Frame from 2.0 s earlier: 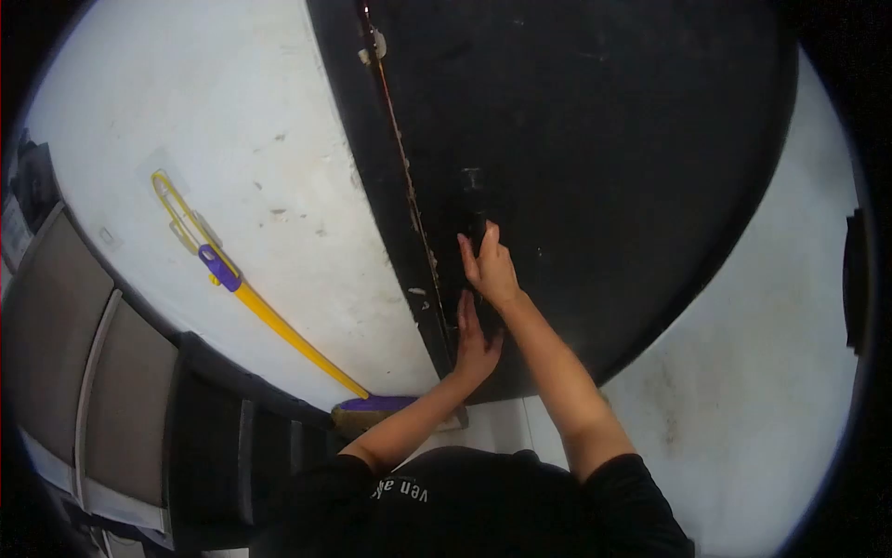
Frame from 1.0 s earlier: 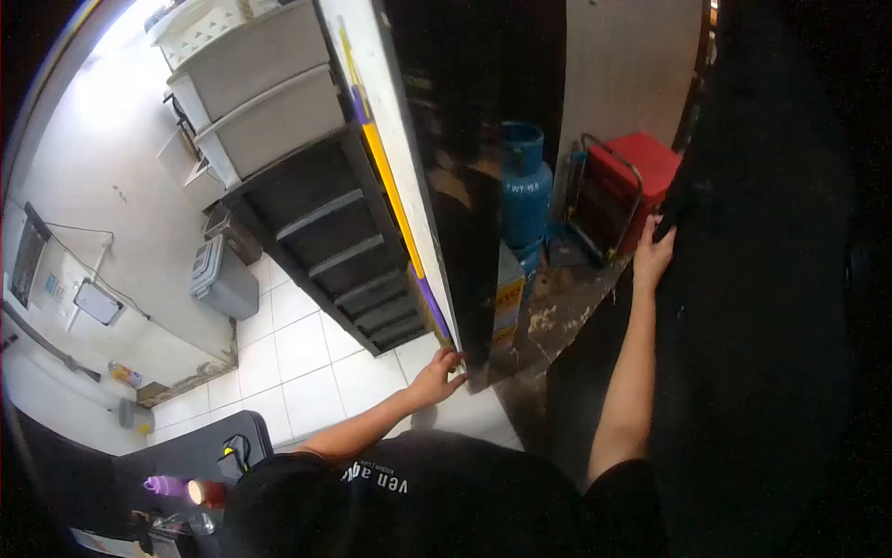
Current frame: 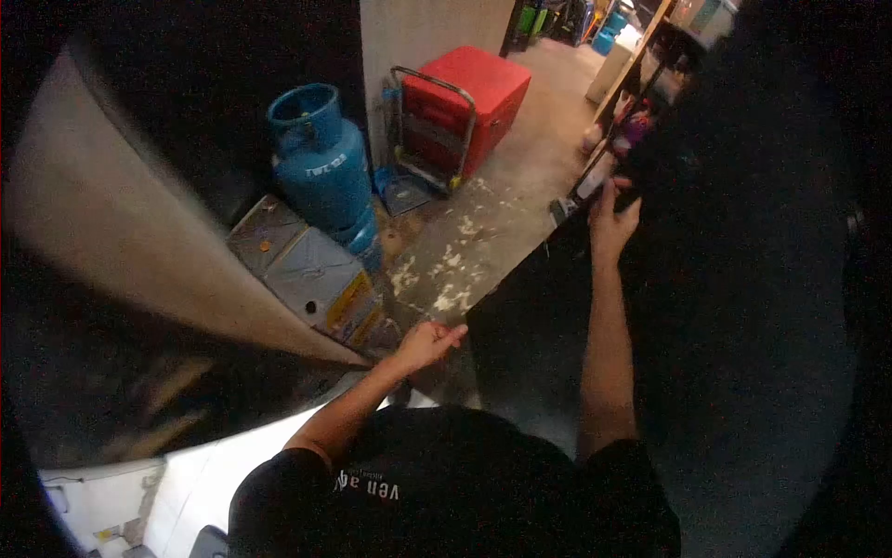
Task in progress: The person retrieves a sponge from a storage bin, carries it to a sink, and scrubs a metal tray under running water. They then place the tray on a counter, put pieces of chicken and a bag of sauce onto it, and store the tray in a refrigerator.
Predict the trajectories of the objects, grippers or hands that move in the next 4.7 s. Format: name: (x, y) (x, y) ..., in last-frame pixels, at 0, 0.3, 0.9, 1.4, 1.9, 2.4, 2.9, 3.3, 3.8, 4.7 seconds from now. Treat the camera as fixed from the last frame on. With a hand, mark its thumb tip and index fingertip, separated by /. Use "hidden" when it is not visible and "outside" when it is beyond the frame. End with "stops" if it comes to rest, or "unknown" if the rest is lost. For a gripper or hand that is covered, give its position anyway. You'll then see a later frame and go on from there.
black door: (683, 321) (703, 270) (694, 204) (645, 190) hidden hidden hidden hidden (646, 57) (646, 57)
left hand: (464, 332)/(452, 343) (476, 237)/(471, 263) (541, 182)/(529, 204) (577, 138)/(577, 136) (600, 91)/(601, 86) (566, 49)/(562, 45) (602, 44)/(602, 39) (627, 49)/(629, 47) (643, 45)/(648, 42) (640, 43)/(647, 40)
right hand: (607, 180)/(612, 177) (634, 183)/(637, 181) (679, 196)/(668, 190) (703, 210)/(697, 212) (686, 93)/(704, 108) (658, 45)/(666, 51) (628, 41)/(630, 41) (637, 41)/(639, 42) (645, 49)/(649, 48) (643, 47)/(647, 47)

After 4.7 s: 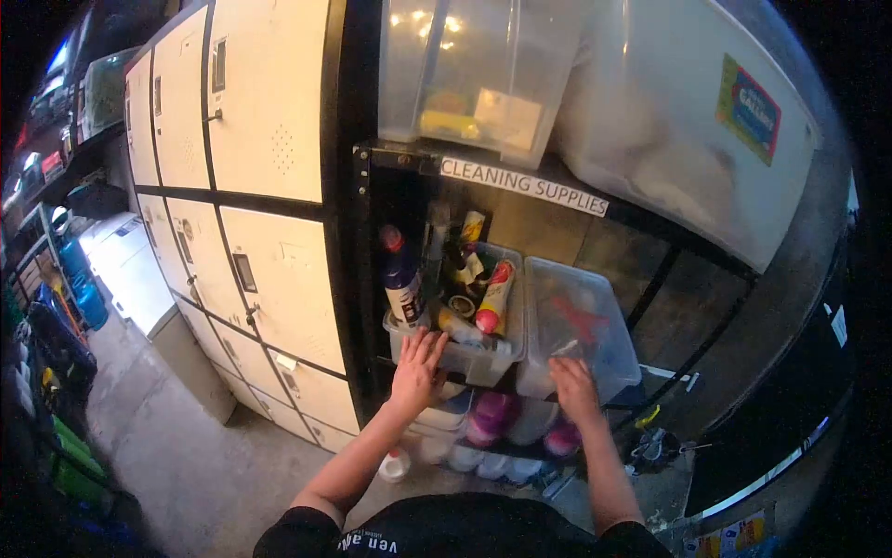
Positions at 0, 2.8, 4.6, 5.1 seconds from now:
large clear storage bin of sponges: (477, 77) (477, 109) hidden (479, 117)
left hand: (445, 365)/(446, 329) outside unknown

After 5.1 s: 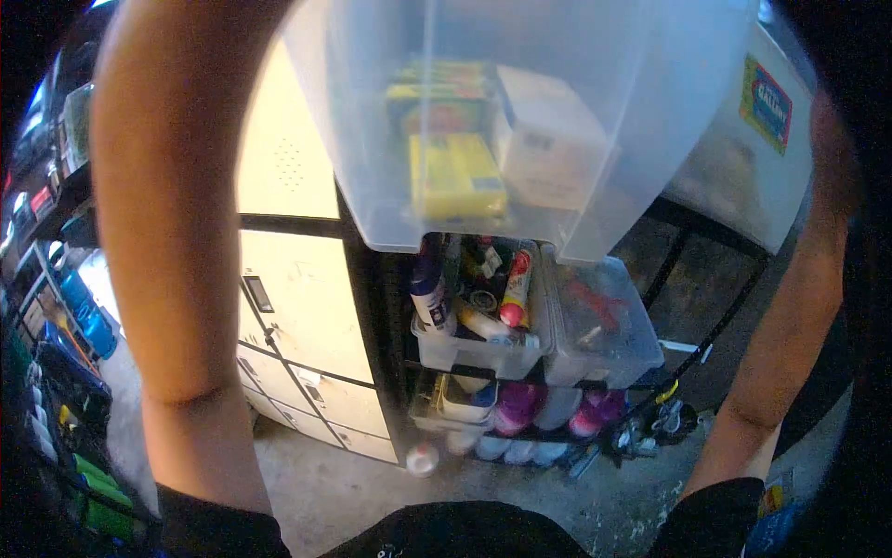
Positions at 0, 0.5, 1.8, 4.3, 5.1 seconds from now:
large clear storage bin of sponges: (509, 119) (469, 104) (537, 92) hidden hidden

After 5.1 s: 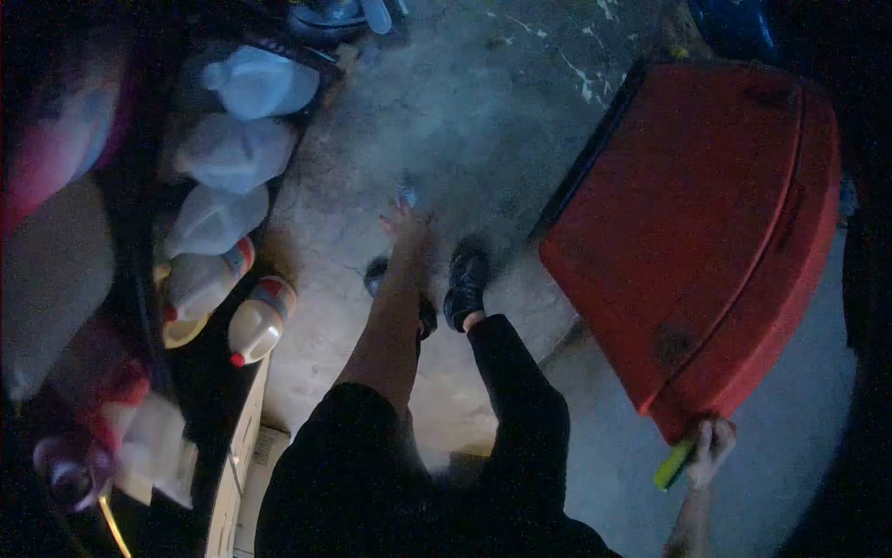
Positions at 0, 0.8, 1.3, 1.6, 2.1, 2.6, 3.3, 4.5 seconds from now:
yellow-green packaged sponge: (676, 463) outside hidden hidden hidden hidden hidden hidden
crumpled clear plastic wrapper: (407, 195) outside hidden hidden hidden hidden hidden hidden
left hand: (428, 217)/(419, 200) outside unknown
right hand: (699, 421)/(696, 433) outside unknown

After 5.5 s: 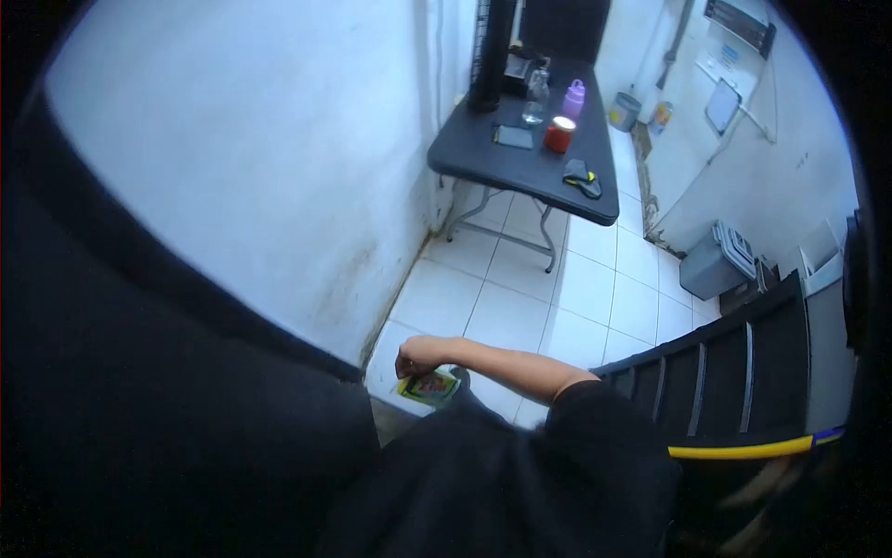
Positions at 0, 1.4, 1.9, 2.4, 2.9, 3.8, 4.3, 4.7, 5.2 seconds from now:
black door: (153, 391) hidden hidden hidden hidden hidden hidden hidden (638, 169)
yellow-green packaged sponge: (428, 386) (686, 179) (721, 188) (777, 157) (775, 191) (812, 192) (806, 183) (786, 154) (750, 115)
left hand: (325, 435)/(320, 434) (692, 168)/(691, 168) (724, 179)/(721, 178) (773, 162)/(774, 154) (776, 186)/(776, 186) (811, 192)/(812, 189) (809, 183)/(809, 180) (790, 157)/(790, 153) (758, 121)/(759, 117)
right hand: (403, 373)/(402, 371) (690, 174)/(686, 180) (724, 182)/(722, 188) (780, 158)/(781, 154) (775, 193)/(777, 191) (814, 193)/(814, 189) (809, 186)/(810, 185) (791, 158)/(792, 158) (757, 119)/(760, 117)

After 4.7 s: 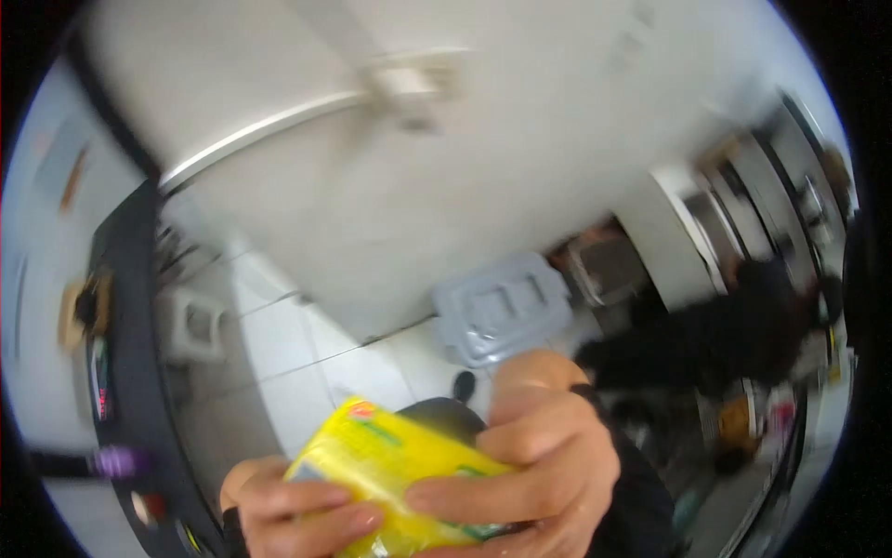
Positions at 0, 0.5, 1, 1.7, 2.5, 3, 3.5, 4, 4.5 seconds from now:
yellow-green packaged sponge: (397, 481) (109, 529) (40, 329) (83, 147) (194, 113) (212, 87) (247, 41) (291, 15) outside

